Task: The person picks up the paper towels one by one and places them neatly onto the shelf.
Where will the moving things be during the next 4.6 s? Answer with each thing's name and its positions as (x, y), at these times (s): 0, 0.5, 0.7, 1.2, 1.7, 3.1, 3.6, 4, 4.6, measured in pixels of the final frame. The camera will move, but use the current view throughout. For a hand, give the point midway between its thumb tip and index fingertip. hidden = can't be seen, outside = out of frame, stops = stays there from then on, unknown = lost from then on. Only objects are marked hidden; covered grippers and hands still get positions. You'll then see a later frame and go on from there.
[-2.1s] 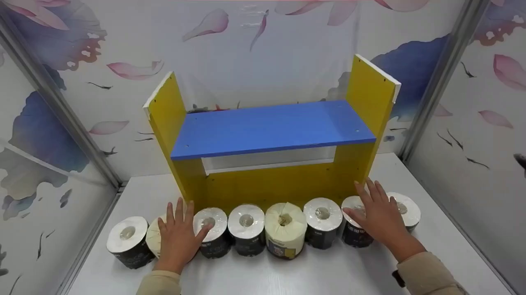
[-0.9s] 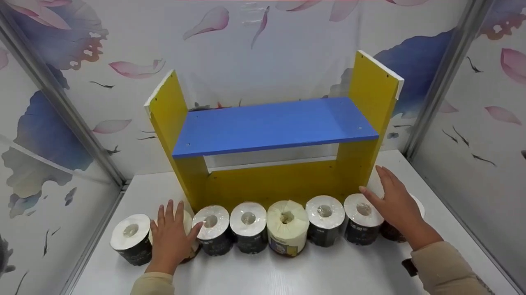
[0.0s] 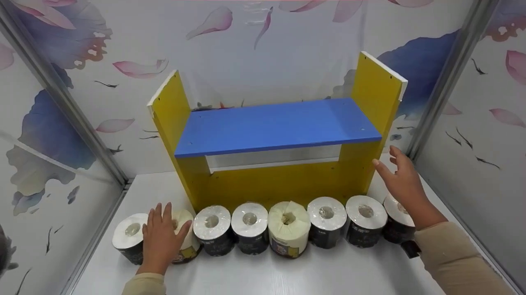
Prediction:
left hand: (184, 213) (173, 215) (168, 217) (155, 220) (144, 225) (133, 238) stops
right hand: (386, 153) (389, 139) (389, 136) (387, 129) (382, 129) (384, 137) stops

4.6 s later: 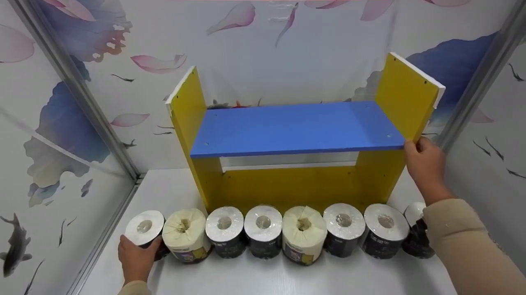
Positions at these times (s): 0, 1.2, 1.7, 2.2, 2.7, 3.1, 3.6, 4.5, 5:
black-wrapped paper roll: (148, 235) (148, 233) (144, 236) (139, 242) (134, 241) (130, 240) (133, 229) (130, 218) (132, 212)
left hand: (145, 237) (145, 235) (142, 238) (135, 242) unknown

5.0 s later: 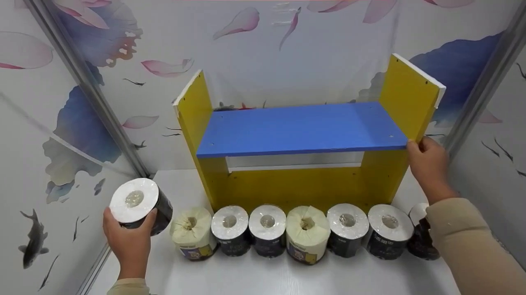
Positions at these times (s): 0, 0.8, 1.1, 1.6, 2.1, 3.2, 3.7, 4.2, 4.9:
black-wrapped paper roll: (141, 207) (152, 194) (157, 190) (162, 182) (170, 175) (190, 157) (200, 150) (206, 144) (212, 137)
left hand: (138, 208) (145, 195) (149, 193) (157, 183) (162, 177) (183, 156) (194, 148) (199, 140) (207, 130)

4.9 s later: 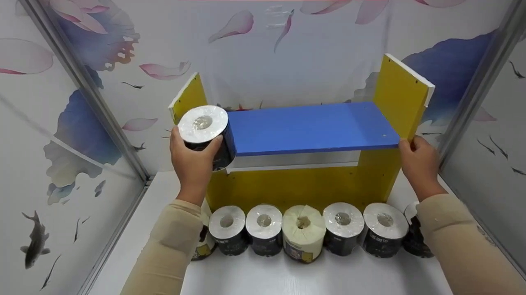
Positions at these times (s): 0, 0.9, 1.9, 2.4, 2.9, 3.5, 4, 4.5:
black-wrapped paper roll: (207, 138) (211, 134) (214, 127) (216, 125) stops
left hand: (202, 131) (207, 122) (213, 114) (212, 112) stops

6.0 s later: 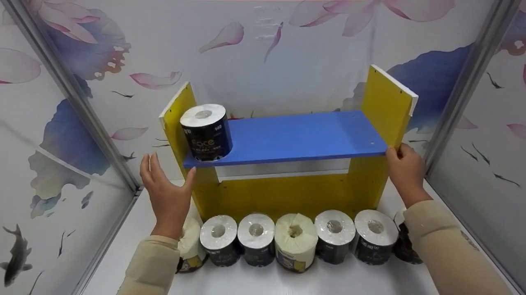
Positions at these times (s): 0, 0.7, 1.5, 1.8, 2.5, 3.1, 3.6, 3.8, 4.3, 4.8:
cream-wrapped paper roll: (187, 244) (187, 244) (187, 244) (187, 244) (187, 244) (187, 244) (187, 244) (187, 244) (175, 245) (174, 246)
left hand: (180, 162) (174, 178) (170, 207) (171, 217) (173, 230) (180, 237) (178, 240) stops

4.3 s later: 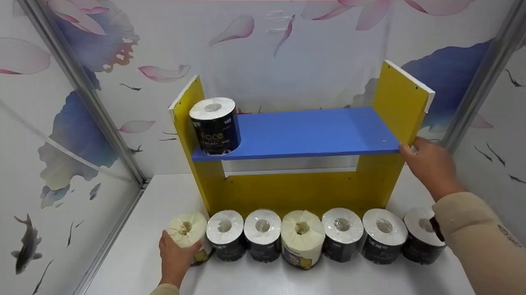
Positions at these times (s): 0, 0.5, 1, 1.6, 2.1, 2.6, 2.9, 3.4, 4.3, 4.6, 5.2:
cream-wrapped paper roll: (189, 238) (189, 238) (189, 239) (187, 240) (184, 241) (184, 243) (184, 244) (181, 244) (175, 239) (174, 236) (178, 229)
left hand: (187, 236) (188, 235) (188, 235) (185, 236) (183, 238) (181, 240) (181, 240) (178, 240) (171, 237) (172, 233) (174, 228)

